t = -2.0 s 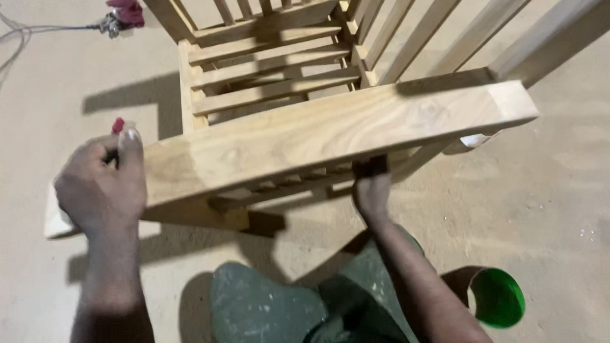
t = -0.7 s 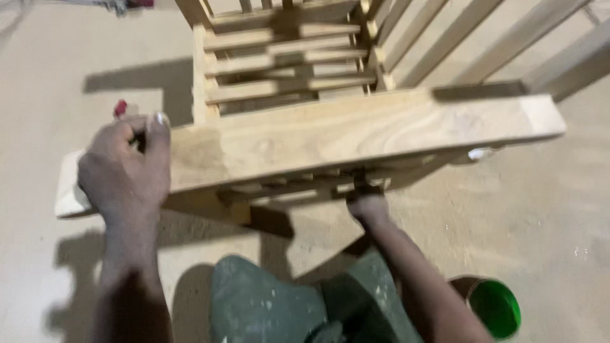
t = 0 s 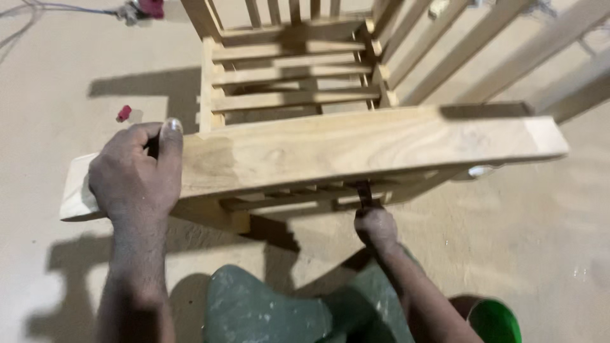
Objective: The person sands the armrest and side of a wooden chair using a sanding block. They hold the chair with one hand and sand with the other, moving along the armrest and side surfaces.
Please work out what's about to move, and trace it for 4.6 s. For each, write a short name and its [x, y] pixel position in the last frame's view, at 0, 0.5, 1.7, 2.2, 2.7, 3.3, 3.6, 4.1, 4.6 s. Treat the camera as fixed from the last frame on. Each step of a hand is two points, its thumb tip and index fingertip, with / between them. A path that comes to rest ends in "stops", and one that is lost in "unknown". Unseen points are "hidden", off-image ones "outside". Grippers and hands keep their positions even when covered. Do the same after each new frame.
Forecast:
dark folded sandpaper block: [365, 195] [352, 245] [350, 198] [346, 199] [342, 201] [343, 197] [344, 198] [347, 196] [322, 205]
left hand: [170, 131]/[161, 137] [175, 123]/[167, 133] [171, 127]/[164, 140] [170, 127]/[163, 137] [174, 129]/[165, 140] [173, 127]/[165, 139] [172, 127]/[165, 139] [180, 128]/[172, 144] [180, 125]/[174, 146]
right hand: [356, 206]/[360, 198] [347, 254]/[345, 232] [341, 206]/[343, 190] [336, 209]/[339, 205] [338, 210]/[337, 197] [342, 211]/[342, 204] [345, 214]/[344, 185] [349, 214]/[345, 189] [318, 226]/[316, 206]

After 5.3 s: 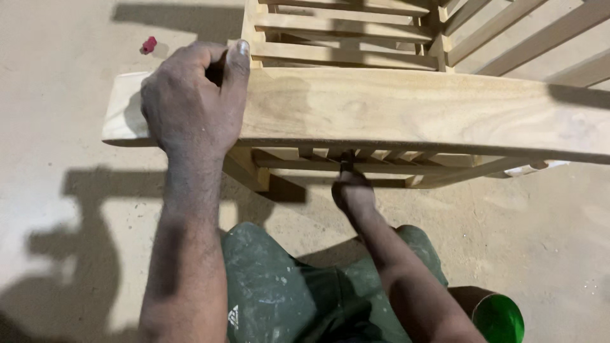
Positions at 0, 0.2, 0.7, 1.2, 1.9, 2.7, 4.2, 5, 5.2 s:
dark folded sandpaper block: [347, 163] [348, 165] [350, 170] [349, 168] [325, 160] [325, 156] [270, 204] hidden hidden
left hand: [239, 51]/[227, 71] [239, 49]/[229, 65] [243, 53]/[230, 71] [242, 48]/[230, 66] [245, 50]/[233, 69] [249, 49]/[236, 72] [252, 47]/[241, 72] [246, 54]/[233, 80] [245, 54]/[233, 81]
right hand: [344, 177]/[345, 155] [339, 169]/[339, 163] [348, 180]/[349, 152] [347, 188]/[345, 172] [320, 176]/[318, 148] [323, 168]/[320, 149] [266, 219]/[273, 197] [253, 184]/[253, 189] [250, 167]/[243, 182]

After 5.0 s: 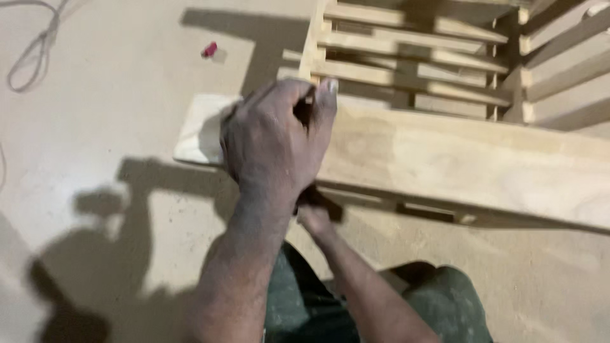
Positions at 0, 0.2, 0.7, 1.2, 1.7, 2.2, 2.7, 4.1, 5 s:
dark folded sandpaper block: hidden hidden hidden hidden [294, 219] [315, 216] hidden hidden hidden
left hand: [328, 85]/[308, 107] [326, 84]/[307, 108] [321, 84]/[305, 104] [319, 89]/[304, 104] [324, 86]/[310, 105] [323, 93]/[306, 113] [324, 93]/[307, 113] [327, 98]/[310, 118] [320, 96]/[308, 117]
right hand: [294, 196]/[293, 201] [296, 182]/[287, 195] [266, 200]/[269, 194] [267, 214]/[267, 213] [287, 215]/[286, 228] [302, 206]/[298, 209] [291, 203]/[299, 196] [295, 193]/[301, 185] [301, 193]/[310, 180]

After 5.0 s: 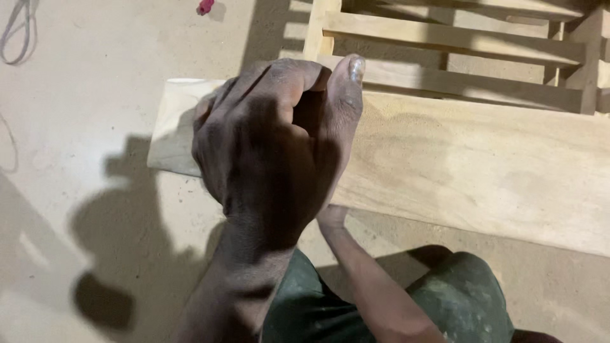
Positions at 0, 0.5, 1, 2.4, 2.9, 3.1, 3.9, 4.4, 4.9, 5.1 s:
dark folded sandpaper block: hidden hidden hidden hidden [321, 204] [387, 234] outside [594, 319] hidden hidden
left hand: [338, 75]/[321, 103] [343, 82]/[316, 101] [352, 69]/[320, 90] [346, 62]/[315, 107] [340, 59]/[314, 91] [329, 68]/[306, 81] outside [515, 311]/[506, 261] [543, 218]/[537, 211] outside
right hand: [314, 171]/[324, 156] [317, 185]/[329, 164] [307, 181]/[316, 167] [307, 177]/[317, 173] [322, 203]/[320, 188] [384, 242]/[389, 226] outside [596, 332]/[600, 316] outside outside

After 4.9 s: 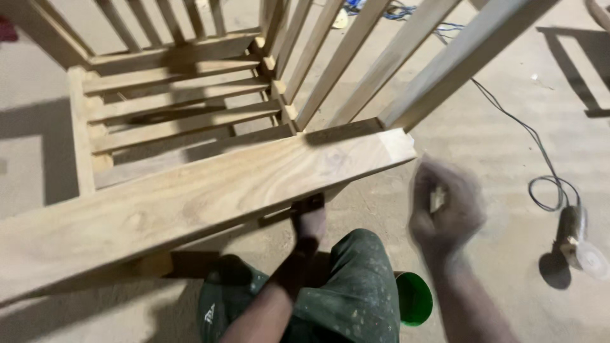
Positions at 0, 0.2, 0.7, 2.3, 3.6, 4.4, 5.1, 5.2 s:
left hand: [321, 202]/[317, 200] [351, 185]/[345, 180] [355, 190]/[348, 175] [373, 185]/[370, 179] [343, 207]/[354, 198] [373, 190]/[364, 177] [349, 188]/[345, 173] [348, 185]/[343, 171]
right hand: [412, 169]/[414, 160] [372, 113]/[373, 107] [349, 120]/[352, 112] [360, 124]/[355, 124] [355, 134]/[351, 133] [355, 129]/[359, 126] [351, 129]/[352, 128] [352, 127]/[353, 126]

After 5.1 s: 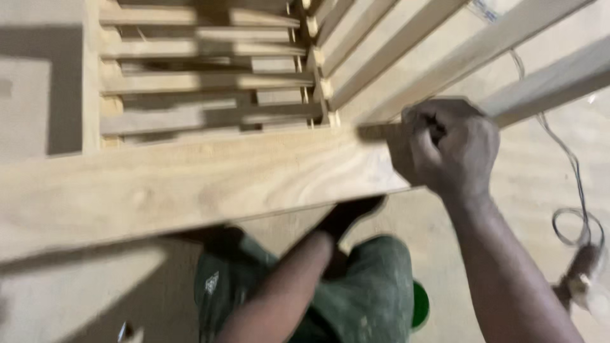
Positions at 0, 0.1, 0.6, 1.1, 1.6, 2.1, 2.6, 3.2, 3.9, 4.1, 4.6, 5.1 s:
left hand: [374, 180]/[373, 163] [374, 176]/[372, 160] [406, 182]/[397, 167] [424, 181]/[413, 168] [401, 192]/[390, 178] [367, 173]/[366, 158] [369, 178]/[371, 167] [384, 184]/[378, 174] [386, 185]/[380, 177] [392, 184]/[387, 173] [361, 186]/[358, 181] [335, 276]/[334, 226]
right hand: [411, 117]/[412, 116] [413, 115]/[413, 114] [413, 115]/[417, 115] [416, 118]/[416, 113] [420, 119]/[417, 114] [416, 113]/[419, 111] [415, 114]/[420, 112] [414, 112]/[422, 111] [415, 112]/[419, 111] [416, 113]/[418, 112] [434, 109]/[431, 109] [365, 224]/[363, 205]

